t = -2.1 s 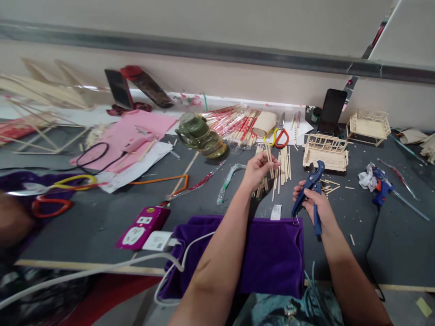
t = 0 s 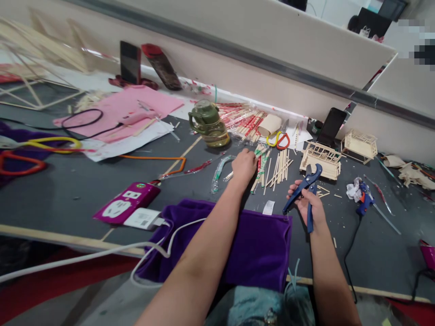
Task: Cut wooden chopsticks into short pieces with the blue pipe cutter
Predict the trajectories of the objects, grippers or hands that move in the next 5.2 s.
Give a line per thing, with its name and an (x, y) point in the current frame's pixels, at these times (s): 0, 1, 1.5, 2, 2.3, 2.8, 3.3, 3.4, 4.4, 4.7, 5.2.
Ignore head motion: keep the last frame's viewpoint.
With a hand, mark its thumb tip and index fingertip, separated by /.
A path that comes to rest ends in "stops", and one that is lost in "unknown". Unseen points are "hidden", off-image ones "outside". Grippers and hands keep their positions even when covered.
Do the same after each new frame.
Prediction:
blue pipe cutter: (306, 188) (304, 188) (333, 196) (333, 195) (334, 194) (349, 199) (326, 192) (323, 192) (317, 188) (323, 189) (323, 188)
small bunch of wooden chopsticks: hidden (251, 140) (308, 185) (302, 188) (305, 188) (315, 179) (288, 190) (284, 195) (281, 198) (293, 193) (288, 173)
clear and green chopstick wrapper: hidden (250, 146) (298, 185) (292, 189) (294, 188) (245, 154) (217, 152) (208, 155) stops
left hand: (257, 158)/(256, 163) (254, 149)/(254, 159) (295, 185)/(287, 195) (288, 189)/(279, 199) (290, 188)/(289, 193) (241, 149)/(242, 158) (223, 155)/(217, 145) (239, 158)/(242, 156) (285, 188)/(280, 187) (291, 199)/(295, 194) (292, 183)/(289, 181)
right hand: (301, 190)/(298, 184) (300, 189)/(296, 184) (322, 187)/(325, 186) (320, 185)/(322, 188) (322, 184)/(325, 188) (340, 186)/(342, 190) (317, 184)/(321, 185) (314, 184)/(317, 186) (306, 185)/(308, 186) (311, 184)/(313, 185) (310, 184)/(314, 184)

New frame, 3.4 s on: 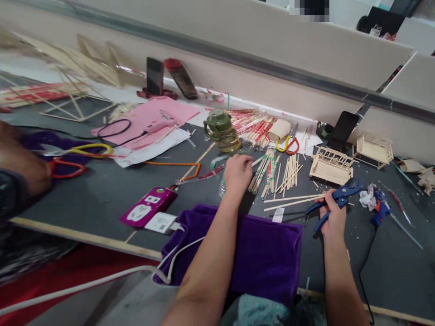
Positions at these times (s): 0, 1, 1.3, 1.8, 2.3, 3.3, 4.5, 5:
blue pipe cutter: (335, 200) (329, 195) (336, 197) (335, 196) (332, 196) (327, 194) stops
small bunch of wooden chopsticks: (294, 201) (292, 204) (303, 200) (299, 179) (304, 182) (300, 194) (267, 170) (265, 171)
left hand: (250, 163)/(253, 161) (295, 195)/(291, 193) (302, 206)/(306, 201) (303, 189)/(300, 187) (303, 197)/(303, 195) (309, 191)/(307, 193) (263, 158)/(264, 163) (258, 163)/(261, 165)
right hand: (326, 191)/(329, 193) (317, 191)/(319, 192) (323, 190)/(325, 192) (322, 191)/(326, 191) (320, 192)/(323, 190) (312, 195)/(316, 192) stops

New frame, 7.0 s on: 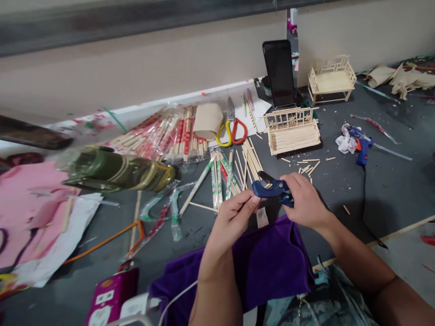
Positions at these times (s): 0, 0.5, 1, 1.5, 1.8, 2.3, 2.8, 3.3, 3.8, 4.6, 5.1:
blue pipe cutter: (275, 190) (275, 191) (282, 218) (283, 219) (281, 217) (281, 212) (289, 194) (293, 190) (300, 200) (298, 195) (300, 192)
small bunch of wooden chopsticks: (254, 199) (255, 200) (260, 219) (258, 221) (259, 219) (256, 214) (266, 197) (271, 190) (271, 196) stops
left hand: (261, 198)/(261, 208) (259, 198)/(255, 213) (260, 224)/(271, 217) (256, 228)/(271, 218) (256, 224)/(270, 218) (254, 220)/(265, 221) (270, 197)/(274, 205) (275, 190)/(277, 199) (270, 195)/(275, 206) (273, 193)/(276, 205) (274, 194)/(281, 202)
right hand: (286, 201)/(277, 184) (287, 200)/(278, 187) (284, 205)/(279, 201) (285, 206)/(279, 201) (282, 206)/(278, 198) (285, 206)/(279, 199) (282, 209)/(289, 205) (288, 204)/(291, 201) (292, 207)/(293, 205) (290, 205)/(294, 204) (296, 204)/(299, 200)

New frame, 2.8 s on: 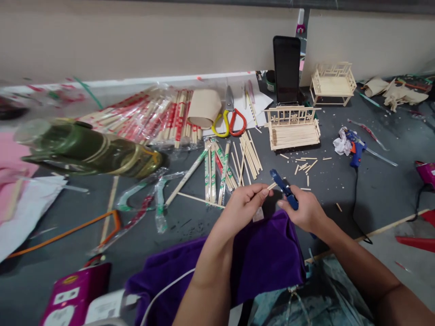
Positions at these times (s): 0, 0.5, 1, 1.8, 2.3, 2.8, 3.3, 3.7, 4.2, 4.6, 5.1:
blue pipe cutter: (286, 190) (290, 187) (297, 197) (295, 192) (297, 189) (299, 190) (298, 194) (297, 194) (293, 191) (289, 194) (287, 201)
small bunch of wooden chopsticks: (265, 191) (270, 185) (270, 190) (269, 189) (271, 190) (272, 192) (271, 192) (267, 189) (262, 179) (252, 177) (235, 174)
left hand: (270, 190)/(273, 199) (275, 185)/(275, 194) (270, 189)/(273, 201) (272, 188)/(273, 199) (274, 188)/(279, 197) (275, 192)/(277, 202) (273, 190)/(277, 201) (267, 187)/(270, 200) (263, 181)/(267, 186) unknown
right hand: (279, 204)/(285, 201) (284, 200)/(287, 198) (288, 203)/(289, 201) (286, 201)/(290, 200) (292, 200)/(295, 197) (292, 200)/(296, 199) (288, 203)/(292, 203) (288, 204)/(291, 202) (285, 208)/(289, 194) (276, 206)/(288, 182) (418, 179)/(354, 169)

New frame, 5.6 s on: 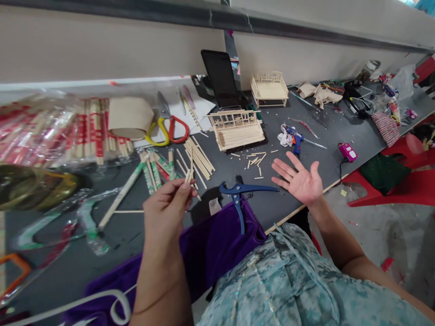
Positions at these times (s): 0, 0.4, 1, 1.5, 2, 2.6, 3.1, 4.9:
small bunch of wooden chopsticks: (188, 180) (195, 180) (203, 181) (204, 184) (204, 183) (206, 182) (207, 184) (219, 182)
left hand: (194, 184)/(195, 181) (202, 184)/(202, 182) (210, 185)/(209, 183) (212, 187)/(210, 185) (212, 187)/(210, 185) (213, 186)/(212, 185) (213, 186)/(213, 186) (223, 185)/(224, 184)
right hand: (315, 158)/(287, 153) (321, 169)/(318, 165) (344, 166)/(342, 165) (347, 166)/(345, 164) (353, 166)/(351, 165) (350, 161)/(348, 167) (312, 199)/(313, 201) unknown

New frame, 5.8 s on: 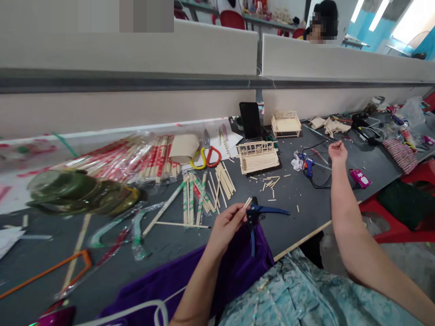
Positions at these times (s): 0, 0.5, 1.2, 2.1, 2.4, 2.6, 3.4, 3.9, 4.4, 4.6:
small bunch of wooden chopsticks: (245, 206) (252, 204) (253, 204) (253, 204) (245, 194) (245, 188) (232, 208) (214, 198) (215, 194) (210, 195)
blue hot glue gun with black cord: (307, 164) (307, 164) (311, 164) (309, 157) (308, 157) (305, 155) stops
left hand: (250, 207)/(251, 209) (256, 205)/(257, 207) (256, 206)/(256, 208) (256, 206)/(257, 208) (249, 196)/(250, 198) (247, 190)/(248, 192) (241, 198)/(247, 199) (221, 192)/(226, 191) (216, 192)/(222, 188) (209, 190)/(214, 188)
right hand: (340, 140)/(340, 138) (343, 153)/(343, 156) (318, 169)/(319, 171) (309, 162)/(311, 163) (311, 162)/(314, 159) (291, 167)/(288, 168) (236, 190)/(241, 193) (204, 190)/(207, 193) (246, 239)/(256, 205) (252, 236)/(256, 205)

